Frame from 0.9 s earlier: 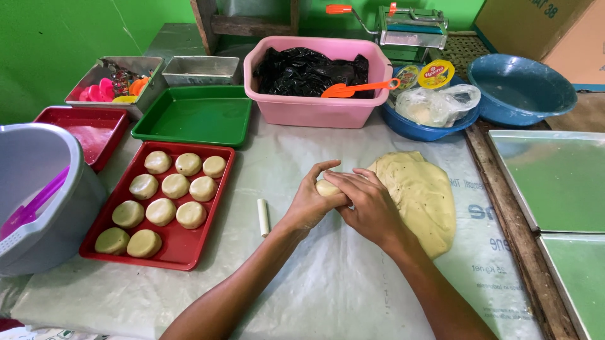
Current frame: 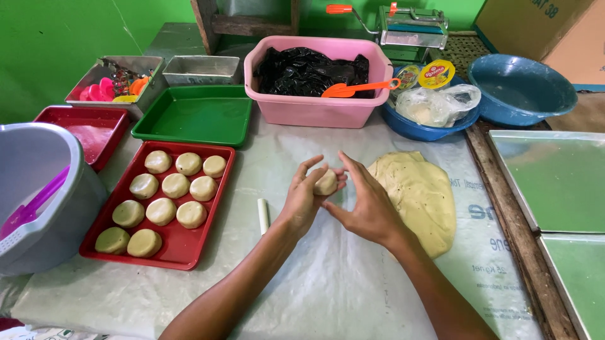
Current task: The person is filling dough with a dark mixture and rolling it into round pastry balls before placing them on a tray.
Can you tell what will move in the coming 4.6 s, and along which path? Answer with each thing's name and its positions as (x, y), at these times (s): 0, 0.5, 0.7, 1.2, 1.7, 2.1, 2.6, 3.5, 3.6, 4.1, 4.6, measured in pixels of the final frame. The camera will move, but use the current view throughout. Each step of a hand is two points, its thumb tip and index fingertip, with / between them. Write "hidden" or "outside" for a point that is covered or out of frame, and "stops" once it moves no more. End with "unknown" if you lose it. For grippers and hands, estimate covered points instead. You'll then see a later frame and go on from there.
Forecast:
round pale dough ball: (325, 182) (343, 177) (349, 183) (355, 191) (350, 194) (353, 197) (352, 196) (354, 196) (350, 195) (342, 184) (336, 183)
left hand: (323, 166)/(321, 156) (340, 177)/(319, 151) (350, 185)/(329, 155) (359, 202)/(339, 157) (361, 202)/(339, 155) (355, 193)/(339, 163) (356, 199)/(338, 162) (355, 190)/(338, 162) (350, 183)/(336, 162) (349, 182)/(327, 156) (345, 179)/(320, 154)
right hand: (329, 209)/(339, 155) (333, 190)/(341, 169) (331, 187)/(348, 169) (332, 192)/(338, 180) (329, 198)/(331, 166) (331, 194)/(334, 187) (332, 192)/(334, 187) (331, 199)/(333, 189) (328, 200)/(330, 183) (329, 192)/(335, 163) (328, 209)/(331, 158)

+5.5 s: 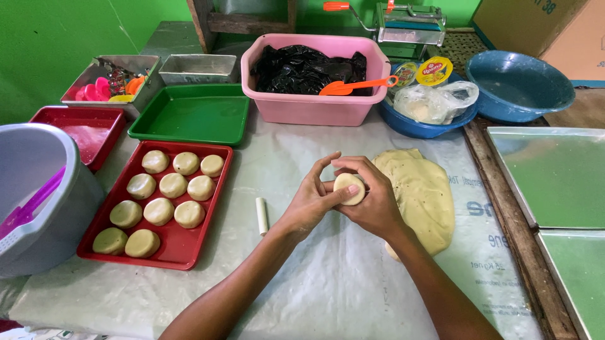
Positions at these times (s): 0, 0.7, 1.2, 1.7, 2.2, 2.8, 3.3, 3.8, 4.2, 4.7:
round pale dough ball: (349, 189) (351, 188) (340, 179) (330, 184) (330, 187) (329, 192) (329, 189) (327, 187) stops
left hand: (352, 191)/(336, 156) (356, 197)/(337, 163) (357, 198)/(350, 172) (359, 196)/(344, 185) (358, 200)/(346, 190) (359, 203)/(347, 191) (358, 203)/(345, 192) (356, 200)/(343, 188) (359, 197)/(345, 185) (312, 158)/(331, 167)
right hand: (326, 194)/(332, 166) (331, 194)/(334, 179) (335, 188)/(336, 164) (339, 187)/(328, 175) (336, 192)/(325, 172) (326, 198)/(315, 183) (328, 198)/(319, 176) (333, 193)/(323, 172) (338, 194)/(324, 166) (323, 210)/(326, 160)

